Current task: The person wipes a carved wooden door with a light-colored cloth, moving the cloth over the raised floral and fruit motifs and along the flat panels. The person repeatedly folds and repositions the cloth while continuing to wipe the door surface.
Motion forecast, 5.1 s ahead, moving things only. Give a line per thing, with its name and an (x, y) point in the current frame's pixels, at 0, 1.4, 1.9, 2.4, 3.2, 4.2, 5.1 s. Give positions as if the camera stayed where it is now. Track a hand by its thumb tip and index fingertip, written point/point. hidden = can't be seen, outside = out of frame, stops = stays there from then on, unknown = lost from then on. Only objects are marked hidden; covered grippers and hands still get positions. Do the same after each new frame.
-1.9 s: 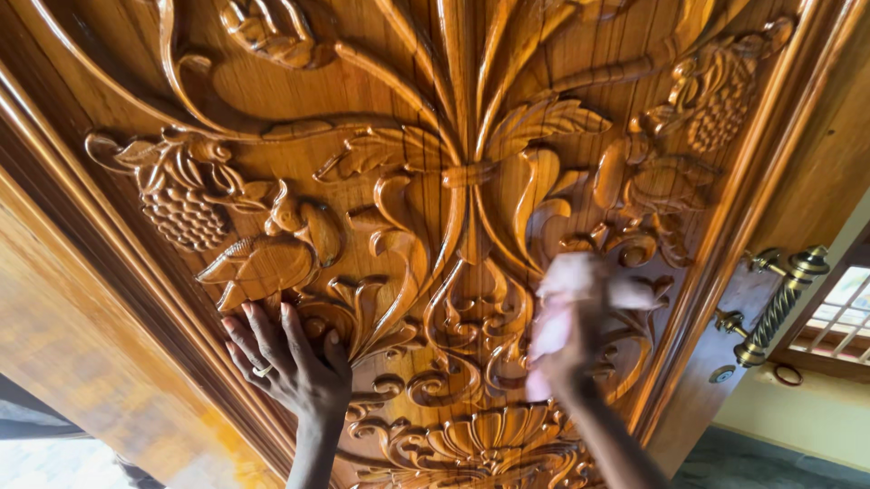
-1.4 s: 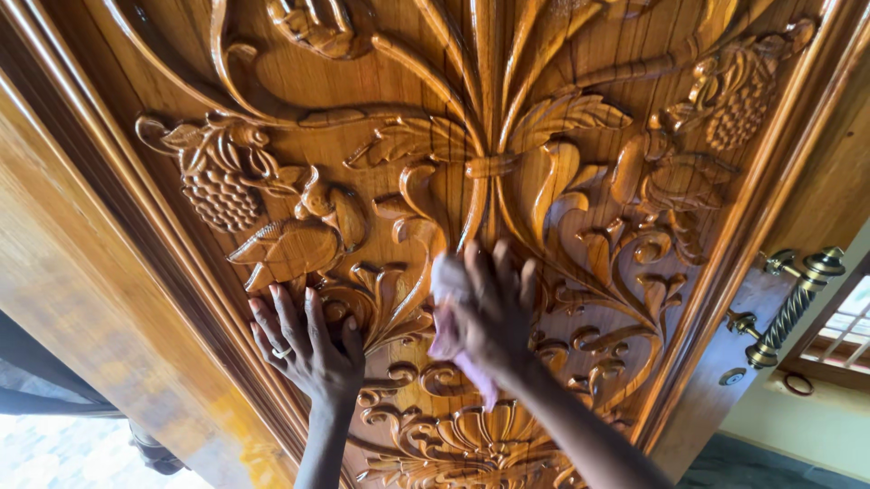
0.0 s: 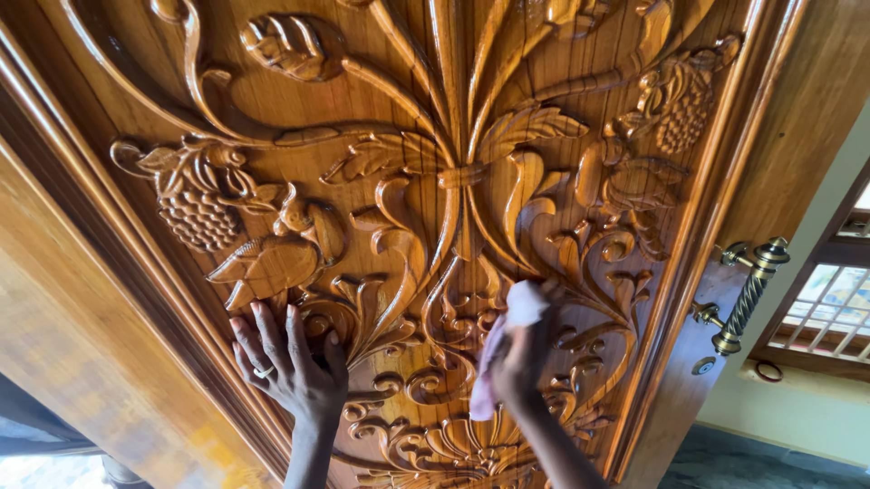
light pink cloth: (503, 342) (706, 176) (619, 333) (460, 380) (403, 446) (228, 453) (167, 431)
left hand: (326, 328)/(288, 304) (323, 328)/(284, 305) (323, 324)/(285, 301) (350, 363)/(316, 339) (389, 410)/(380, 408) (151, 472)/(135, 440) (99, 433)/(90, 426)
right hand: (510, 314)/(521, 298) (731, 141)/(760, 123) (628, 313)/(655, 303) (493, 361)/(502, 355) (411, 427)/(408, 390) (298, 415)/(296, 403) (259, 379)/(262, 368)

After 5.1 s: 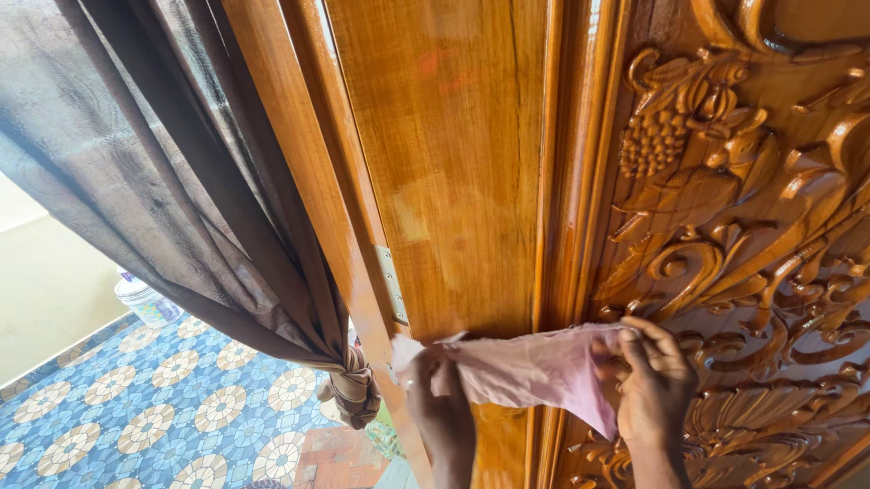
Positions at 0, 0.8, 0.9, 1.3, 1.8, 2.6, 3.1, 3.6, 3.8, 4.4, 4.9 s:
light pink cloth: (523, 369) (500, 328) (501, 312) (510, 253) (659, 244) (600, 247) (553, 247) (768, 234) outside outside outside
left hand: (449, 357)/(440, 349) (495, 340)/(453, 309) (497, 326)/(448, 291) (524, 270)/(466, 218) (624, 257)/(615, 207) (585, 258)/(555, 204) (548, 255)/(507, 205) (752, 253)/(733, 193) outside/(857, 183) outside outside
right hand: (627, 335)/(624, 325) (508, 338)/(551, 305) (512, 317)/(554, 281) (544, 257)/(581, 201) (766, 225)/(813, 184) (628, 245)/(682, 190) (575, 255)/(610, 193) (814, 224)/(856, 166) outside outside outside

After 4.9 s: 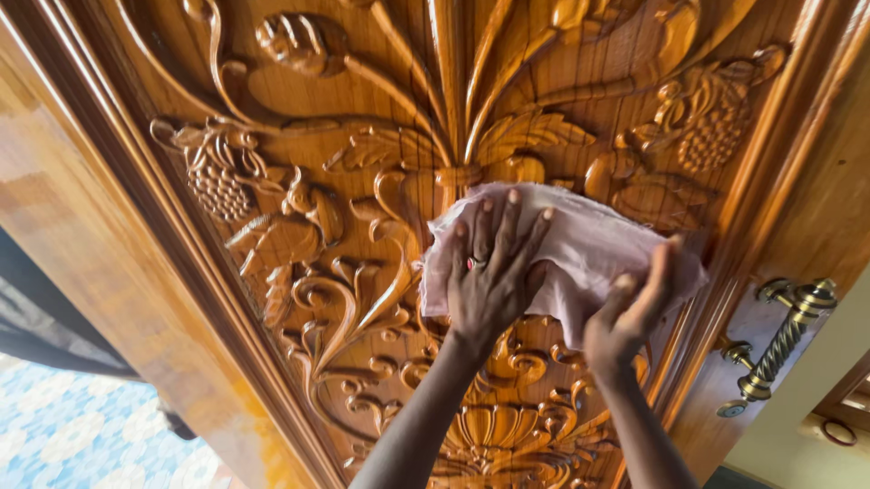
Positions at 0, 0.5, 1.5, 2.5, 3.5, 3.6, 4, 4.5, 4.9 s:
light pink cloth: (560, 261) (572, 240) (612, 231) (657, 290) (447, 258) (438, 259) (341, 259) (192, 270) (120, 279)
left hand: (553, 259)/(550, 208) (559, 240)/(541, 190) (624, 234)/(606, 182) (671, 304)/(694, 260) (444, 268)/(424, 220) (433, 268)/(410, 218) (333, 263)/(296, 218) (158, 270)/(113, 233) (111, 304)/(66, 288)
right hand: (625, 269)/(652, 242) (681, 212)/(691, 190) (637, 217)/(682, 170) (710, 294)/(759, 261) (452, 266)/(478, 219) (442, 265)/(465, 218) (344, 262)/(358, 216) (181, 273)/(181, 226) (123, 284)/(105, 242)

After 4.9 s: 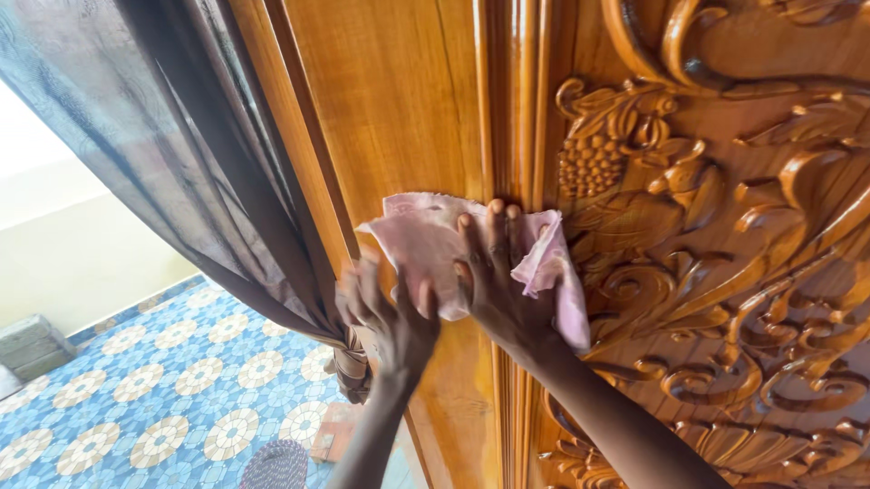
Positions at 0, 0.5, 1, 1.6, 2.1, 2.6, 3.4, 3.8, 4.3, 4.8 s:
light pink cloth: (469, 258) (471, 263) (471, 196) (466, 252) (463, 288) (474, 373) (495, 323) (491, 289) (569, 255) (683, 249)
left hand: (431, 279)/(403, 258) (476, 262)/(459, 220) (465, 207)/(430, 153) (464, 256)/(435, 209) (461, 295)/(436, 255) (468, 374)/(451, 347) (482, 325)/(467, 294) (477, 296)/(457, 260) (556, 264)/(528, 215) (666, 257)/(633, 200)
right hand: (460, 262)/(469, 217) (498, 276)/(514, 239) (487, 209)/(506, 151) (480, 267)/(506, 224) (481, 302)/(505, 269) (489, 374)/(515, 348) (505, 317)/(535, 277) (505, 282)/(536, 234) (603, 252)/(658, 194) (728, 242)/(796, 172)

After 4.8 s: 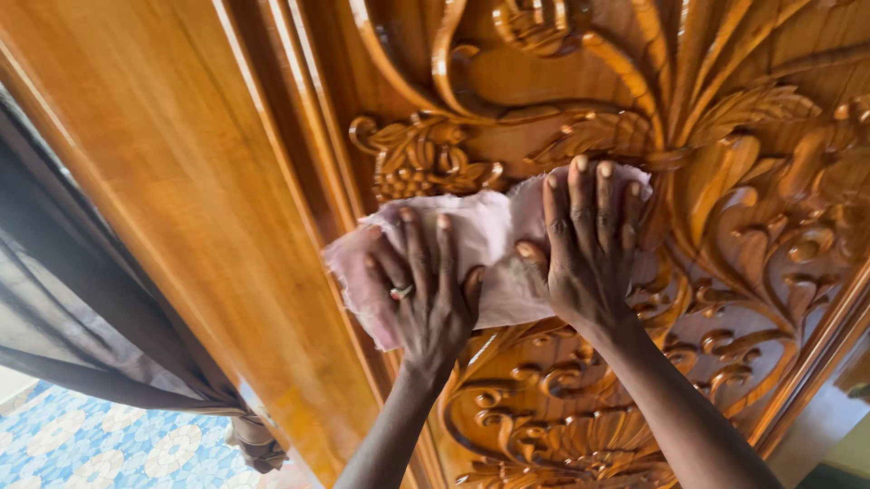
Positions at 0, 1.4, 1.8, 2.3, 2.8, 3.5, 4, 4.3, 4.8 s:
light pink cloth: (489, 255) outside outside outside (835, 335) (827, 279) (707, 262) (555, 270) (356, 329)
left hand: (483, 265)/(440, 218) outside outside outside (812, 361)/(839, 330) (785, 303)/(806, 250) (634, 272)/(643, 216) (492, 281)/(496, 232) (215, 362)/(196, 328)
right hand: (520, 243)/(556, 175) outside outside outside (827, 347)/(840, 318) (783, 287)/(822, 243) (671, 276)/(701, 221) (527, 290)/(549, 239) (297, 343)/(280, 299)

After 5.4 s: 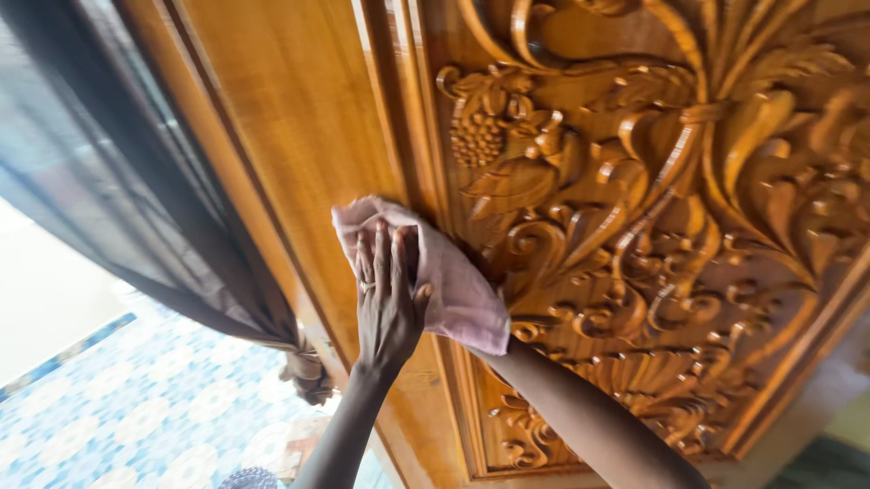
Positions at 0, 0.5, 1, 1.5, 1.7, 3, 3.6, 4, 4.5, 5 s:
light pink cloth: (428, 272) (544, 224) (658, 221) (757, 209) (788, 195) (703, 247) (649, 238) (529, 262) (491, 304) (410, 256)
left hand: (430, 283)/(395, 233) (580, 243)/(550, 184) (677, 244)/(647, 178) (777, 231)/(754, 164) (813, 231)/(796, 161) (724, 261)/(716, 223) (634, 270)/(634, 232) (515, 279)/(489, 239) (472, 323)/(434, 297) (393, 273)/(347, 248)
right hand: (422, 246)/(378, 240) (571, 239)/(582, 197) (663, 231)/(693, 183) (765, 216)/(808, 167) (813, 208)/(864, 158) (703, 268)/(744, 225) (648, 266)/(680, 226) (537, 288)/(549, 244) (496, 324)/(496, 284) (408, 282)/(413, 239)

